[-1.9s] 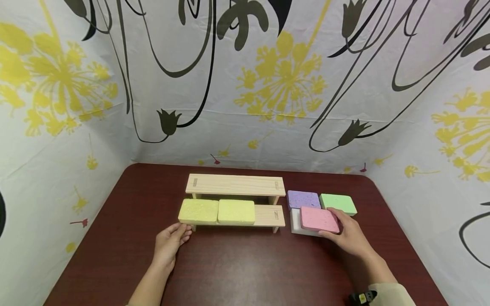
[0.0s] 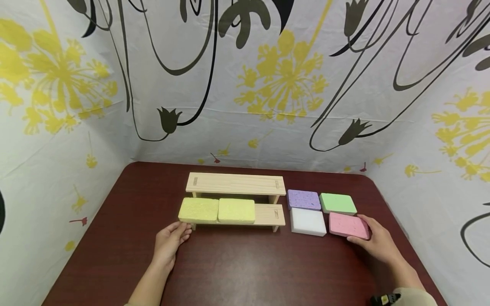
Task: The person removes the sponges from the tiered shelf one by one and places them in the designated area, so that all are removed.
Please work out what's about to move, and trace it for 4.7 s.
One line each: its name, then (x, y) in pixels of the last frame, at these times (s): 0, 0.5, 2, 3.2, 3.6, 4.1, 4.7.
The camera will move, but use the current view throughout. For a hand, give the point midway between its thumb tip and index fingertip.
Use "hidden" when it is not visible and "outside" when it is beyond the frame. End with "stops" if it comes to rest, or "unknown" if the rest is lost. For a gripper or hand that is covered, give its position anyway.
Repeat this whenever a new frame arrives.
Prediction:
right hand: (357, 227) (357, 225) (328, 216) (310, 216) (305, 215) (298, 214) (289, 214)

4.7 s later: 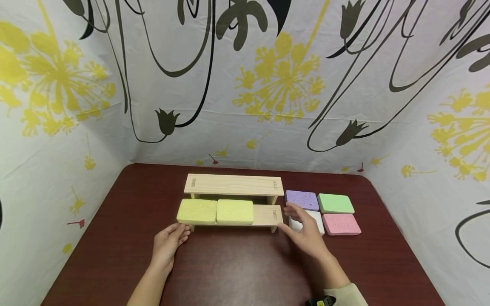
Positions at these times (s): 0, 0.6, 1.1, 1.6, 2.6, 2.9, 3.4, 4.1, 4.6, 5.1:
light yellow sponge: (234, 212) (234, 212) (234, 212) (234, 212) (234, 212) (234, 212) (235, 212) (238, 214) (243, 215) (252, 216)
right hand: (287, 214) (277, 214) (269, 215) (261, 214) (253, 211) (251, 210) (247, 210) (250, 213) (255, 215) (264, 217)

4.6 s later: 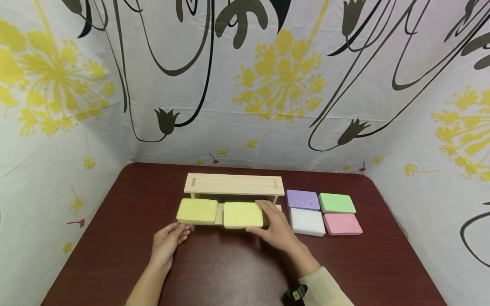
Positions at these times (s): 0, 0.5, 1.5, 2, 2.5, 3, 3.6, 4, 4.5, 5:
light yellow sponge: (243, 215) (252, 216) (271, 223) (280, 226) (288, 232) (296, 235) (308, 238) (311, 242) (312, 248) (310, 250)
right hand: (256, 215) (264, 217) (285, 225) (293, 228) (301, 233) (309, 237) (320, 240) (324, 244) (324, 249) (326, 247)

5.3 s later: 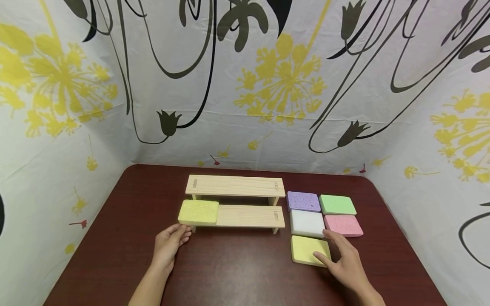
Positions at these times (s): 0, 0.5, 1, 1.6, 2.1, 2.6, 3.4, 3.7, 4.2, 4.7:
right hand: (323, 243) (301, 236) (276, 230) (247, 224) (237, 219) (229, 217) (218, 213) (214, 211) (213, 211) (221, 215)

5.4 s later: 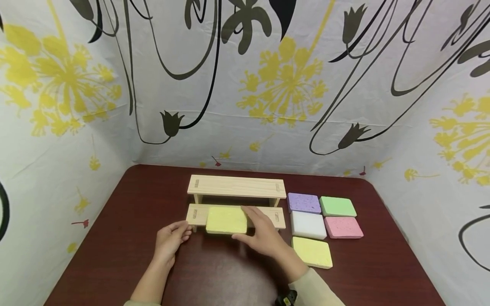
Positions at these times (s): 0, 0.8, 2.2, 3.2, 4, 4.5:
darker yellow sponge: (227, 220) (252, 226) (289, 232) (315, 238) (332, 243) (340, 247)
right hand: (241, 221) (265, 227) (303, 234) (327, 240) (345, 245) (352, 248)

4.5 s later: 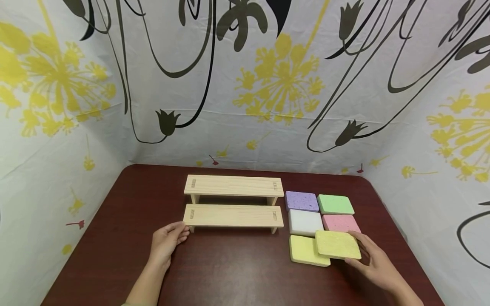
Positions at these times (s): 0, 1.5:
darker yellow sponge: (338, 245) (350, 252)
right hand: (350, 246) (364, 253)

